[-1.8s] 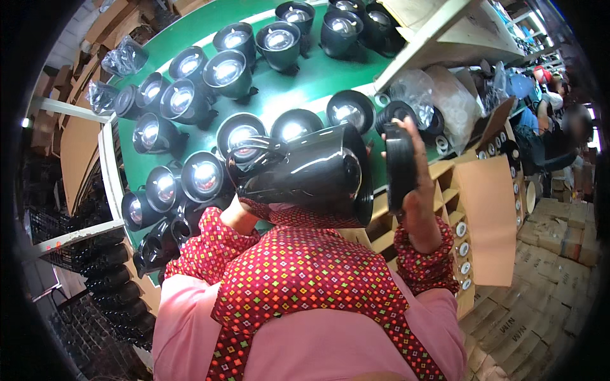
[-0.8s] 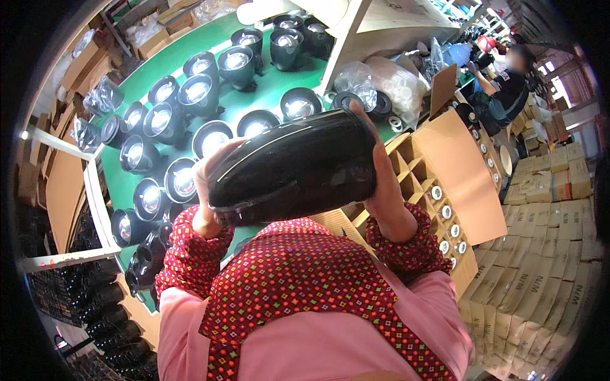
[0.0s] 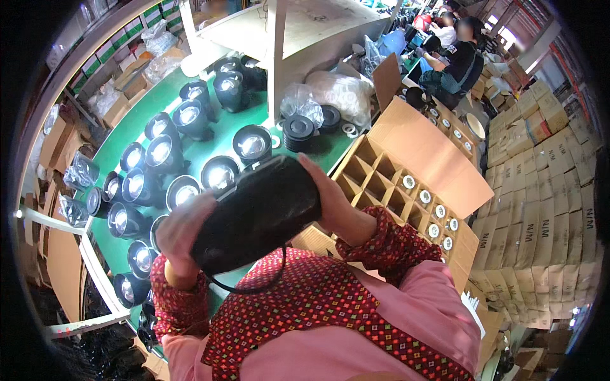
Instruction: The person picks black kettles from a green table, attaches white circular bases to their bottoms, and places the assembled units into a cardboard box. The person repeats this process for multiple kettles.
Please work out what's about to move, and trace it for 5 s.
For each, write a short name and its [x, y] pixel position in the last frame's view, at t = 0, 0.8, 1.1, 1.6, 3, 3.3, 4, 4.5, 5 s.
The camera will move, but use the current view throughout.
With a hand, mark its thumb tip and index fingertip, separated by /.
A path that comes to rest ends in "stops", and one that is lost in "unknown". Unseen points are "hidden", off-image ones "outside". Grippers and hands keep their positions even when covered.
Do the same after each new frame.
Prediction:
black kettle: [255, 215] [251, 223] [260, 220] [257, 214] [309, 186] [311, 192] [269, 239] [258, 290] [250, 283]
black round base: [310, 186] [319, 201] [328, 200] [325, 188] hidden hidden [295, 235] [246, 335] [231, 295]
left hand: [218, 229]/[204, 199] [195, 223]/[207, 206] [201, 220]/[212, 205] [202, 214]/[212, 196] [298, 237]/[252, 181] [320, 239]/[294, 203] [216, 228]/[243, 217] [231, 256]/[257, 252] [205, 275]/[228, 257]
right hand: [293, 194]/[286, 149] [330, 213]/[296, 159] [336, 215]/[308, 160] [331, 170]/[298, 150] [376, 166]/[346, 152] [384, 175]/[351, 156] [314, 275]/[281, 214] [314, 327]/[284, 337] [302, 315]/[264, 301]

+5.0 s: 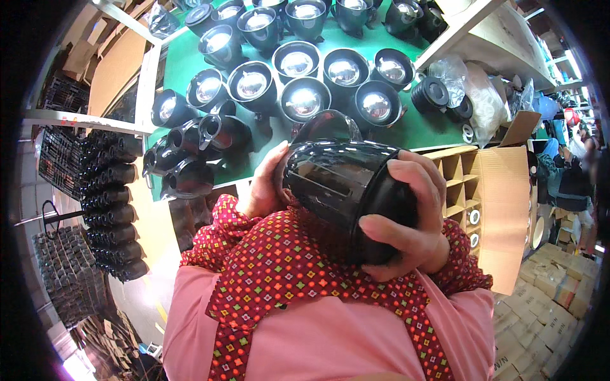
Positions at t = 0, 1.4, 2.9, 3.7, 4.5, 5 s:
black kettle: [341, 192] [210, 73] [182, 26] stops
black round base: [389, 211] [217, 46] [172, 16] stops
silver glass liner with white ring: hidden hidden hidden [472, 234] [449, 201] [395, 140]
left hand: [276, 143]/[312, 145] [155, 128]/[156, 120] [164, 49]/[164, 61] [337, 61]/[335, 38] [416, 233]/[459, 162] [322, 155]/[282, 83]
right hand: [357, 260]/[356, 227] [262, 132]/[217, 19] [411, 205]/[421, 192] [463, 232]/[468, 237] [444, 223]/[481, 193] [354, 175]/[372, 133]

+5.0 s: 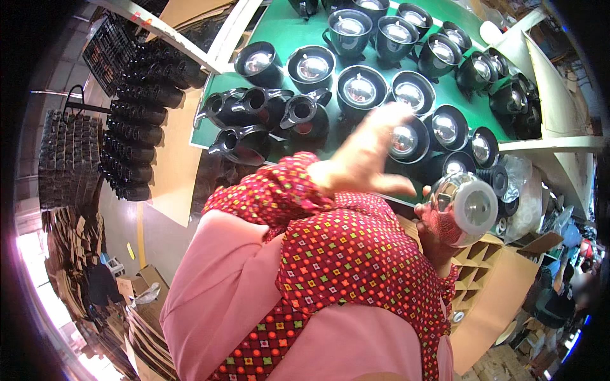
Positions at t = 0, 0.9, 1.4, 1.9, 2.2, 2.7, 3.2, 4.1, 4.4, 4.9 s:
black kettle: [305, 119] [436, 168] [455, 224] [458, 245] [444, 235] [412, 191] [371, 160] [426, 181] [438, 181] [454, 180]
black round base: [498, 181] [498, 181] [498, 181] [498, 181] [498, 181] [498, 181] [489, 179] [489, 219] [499, 219] [507, 232]
silver glass liner with white ring: [461, 208] [453, 210] [447, 212] hidden hidden hidden [381, 164] hidden hidden hidden
left hand: [406, 191]/[411, 112] [386, 219]/[416, 92] [445, 255]/[489, 179] [453, 240]/[486, 203] [416, 213]/[462, 197] [393, 164]/[403, 156] [354, 152]/[362, 144] [405, 157]/[417, 157] [410, 150]/[422, 150] [406, 119]/[419, 113]
right hand: [414, 218]/[446, 192] [454, 224]/[438, 204] [469, 245]/[464, 219] [468, 254]/[468, 232] [463, 245]/[466, 226] [473, 224]/[467, 223] [477, 172]/[498, 167] [461, 265]/[501, 193] [477, 250]/[511, 188] [491, 235]/[536, 201]

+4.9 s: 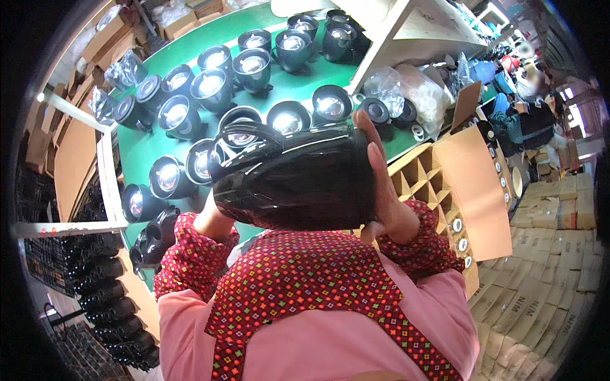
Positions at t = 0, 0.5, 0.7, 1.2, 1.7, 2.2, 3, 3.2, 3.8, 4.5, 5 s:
black kettle: [294, 179] [308, 174] [319, 170] [313, 182] [294, 177] [303, 218] [321, 197] [293, 217] [281, 242] [229, 210] [145, 227]
black round base: [367, 174] [382, 172] [382, 162] [384, 188] [365, 175] [352, 229] [403, 185] [379, 197] [323, 261] [290, 187] [147, 218]
left hand: [238, 164]/[247, 146] [238, 157]/[251, 145] [267, 165]/[274, 150] [252, 165]/[262, 150] [234, 157]/[251, 145] [272, 171]/[288, 163] [256, 169]/[272, 157] [254, 175]/[285, 163] [245, 197]/[273, 196] [214, 205]/[225, 172] [176, 236]/[174, 214]
right hand: [358, 190]/[375, 115] [386, 205]/[383, 118] [389, 157]/[358, 128] [386, 204]/[372, 140] [388, 193]/[372, 127] [350, 275]/[329, 239] [411, 200]/[404, 148] [381, 234]/[387, 152] [322, 293]/[302, 302] [311, 251]/[314, 128] [238, 234]/[173, 207]

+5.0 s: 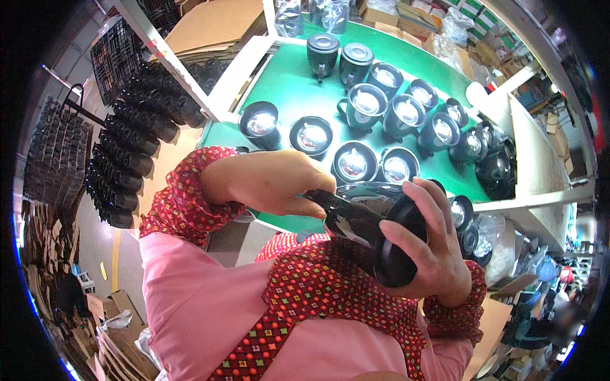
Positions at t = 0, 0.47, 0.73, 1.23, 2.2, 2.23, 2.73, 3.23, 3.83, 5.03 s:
black kettle: [372, 229] [294, 47] [281, 45] [289, 55] [301, 57] [302, 57] [312, 59] stops
black kettle: [265, 170] [265, 170] [265, 170] [265, 170] [265, 170] [265, 170] [265, 170] [265, 170] [265, 170] [421, 269]
black round base: [402, 238] [297, 26] [280, 31] [288, 46] [301, 45] [302, 45] [313, 45] stops
silver glass liner with white ring: hidden hidden hidden hidden [443, 361] [443, 361] [428, 357] [469, 355] [443, 294] hidden
left hand: [315, 215]/[329, 195] [267, 79]/[264, 81] [284, 66]/[276, 73] [295, 73]/[289, 79] [314, 23]/[305, 24] [320, 24]/[313, 25] [414, 195]/[424, 180] [434, 326]/[467, 312] [420, 318]/[457, 266] [381, 295]/[432, 216]
right hand: [378, 271]/[383, 223] [386, 181]/[402, 132] [408, 206]/[424, 180] [423, 239]/[435, 226] [422, 323]/[425, 327] [422, 332]/[424, 337] [420, 352]/[418, 356] [458, 364]/[460, 366] [424, 296]/[427, 270] [426, 287]/[411, 271]

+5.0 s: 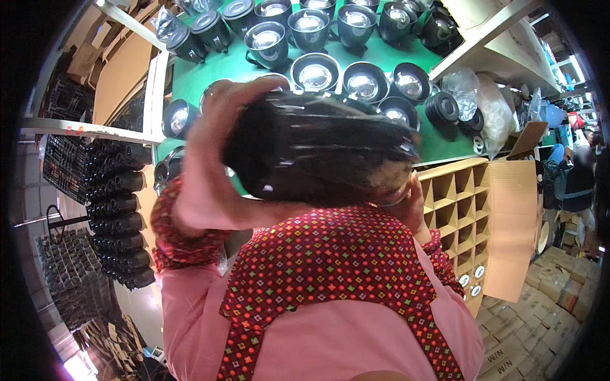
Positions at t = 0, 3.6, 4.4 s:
black kettle: [319, 148] [360, 152] [359, 153]
black round base: [446, 107] [444, 152] [448, 165]
left hand: [295, 203]/[275, 82] [320, 134]/[336, 124] [311, 128]/[329, 119]
right hand: [413, 174]/[387, 165] [432, 208]/[444, 112] [428, 224]/[451, 123]

